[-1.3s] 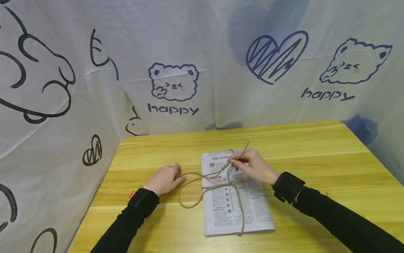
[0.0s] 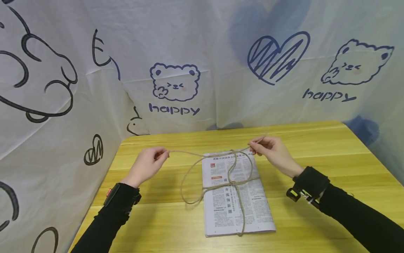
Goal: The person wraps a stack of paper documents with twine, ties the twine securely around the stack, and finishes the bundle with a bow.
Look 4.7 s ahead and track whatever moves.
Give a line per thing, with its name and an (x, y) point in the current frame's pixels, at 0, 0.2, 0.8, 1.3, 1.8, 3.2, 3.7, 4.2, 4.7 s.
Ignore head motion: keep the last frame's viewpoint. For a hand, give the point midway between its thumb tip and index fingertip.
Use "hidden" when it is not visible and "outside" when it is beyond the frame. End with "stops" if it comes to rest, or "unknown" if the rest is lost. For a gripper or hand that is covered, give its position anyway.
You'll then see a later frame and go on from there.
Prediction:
left hand: (169, 155) (152, 156) (145, 182) (198, 165) (211, 166) (173, 182) (201, 176) (212, 172) (208, 175)
right hand: (247, 144) (263, 141) (291, 162) (252, 167) (243, 170) (287, 163) (251, 167) (237, 172) (243, 175)

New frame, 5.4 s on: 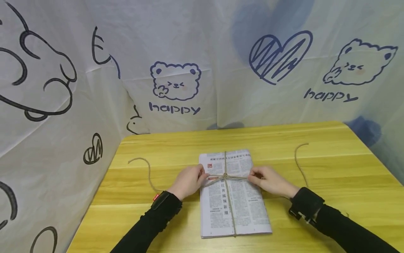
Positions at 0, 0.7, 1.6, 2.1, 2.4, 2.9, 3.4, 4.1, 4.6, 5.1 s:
left hand: (205, 175) (210, 186) (210, 193) (209, 194) (204, 185) (197, 198) (194, 192) (219, 161) (214, 163) (211, 166)
right hand: (246, 178) (250, 184) (253, 187) (249, 188) (254, 178) (265, 187) (268, 188) (275, 188) (282, 178) (267, 153)

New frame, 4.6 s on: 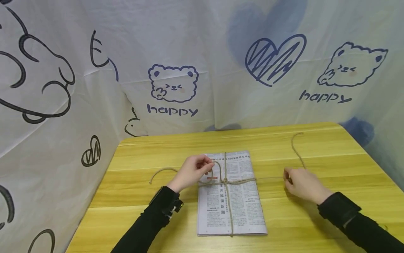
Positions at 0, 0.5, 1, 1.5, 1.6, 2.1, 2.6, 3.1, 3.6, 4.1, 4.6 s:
left hand: (212, 164) (209, 167) (206, 170) (206, 171) (206, 171) (208, 166) (211, 161) (207, 160) (209, 170) (197, 155) (189, 159)
right hand: (278, 178) (264, 153) (225, 138) (229, 158) (232, 159) (234, 155) (221, 162) (221, 164) (225, 165) (224, 162) (223, 162)

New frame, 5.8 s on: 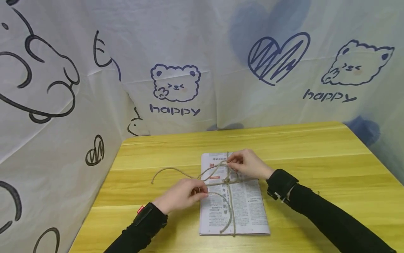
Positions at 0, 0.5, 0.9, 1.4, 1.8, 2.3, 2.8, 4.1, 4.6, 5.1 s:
right hand: (225, 162) (227, 163) (226, 165) (227, 166) (227, 164) (225, 164) (224, 163) (229, 215) (268, 189) (251, 189)

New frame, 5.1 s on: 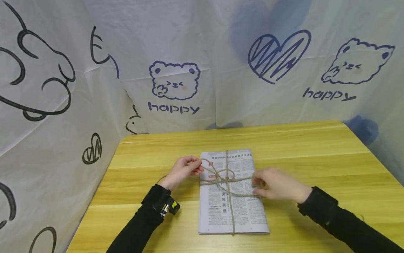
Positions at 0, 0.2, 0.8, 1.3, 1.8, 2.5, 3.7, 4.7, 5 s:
left hand: (200, 161) (200, 161) (195, 168) (199, 176) (206, 164) (216, 173) stops
right hand: (251, 188) (241, 192) (238, 183) (235, 179) (238, 180) (248, 180) (226, 173) stops

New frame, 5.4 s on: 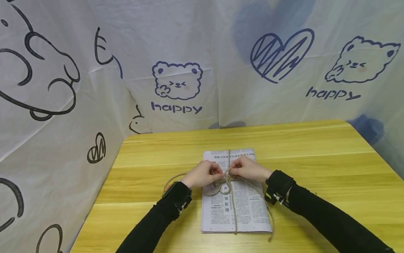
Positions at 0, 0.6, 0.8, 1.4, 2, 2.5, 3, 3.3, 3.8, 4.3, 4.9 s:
left hand: (220, 175) (221, 176) (221, 175) (214, 168) (220, 175) (217, 171) (214, 163) (219, 166) (219, 165) (212, 159) (206, 161)

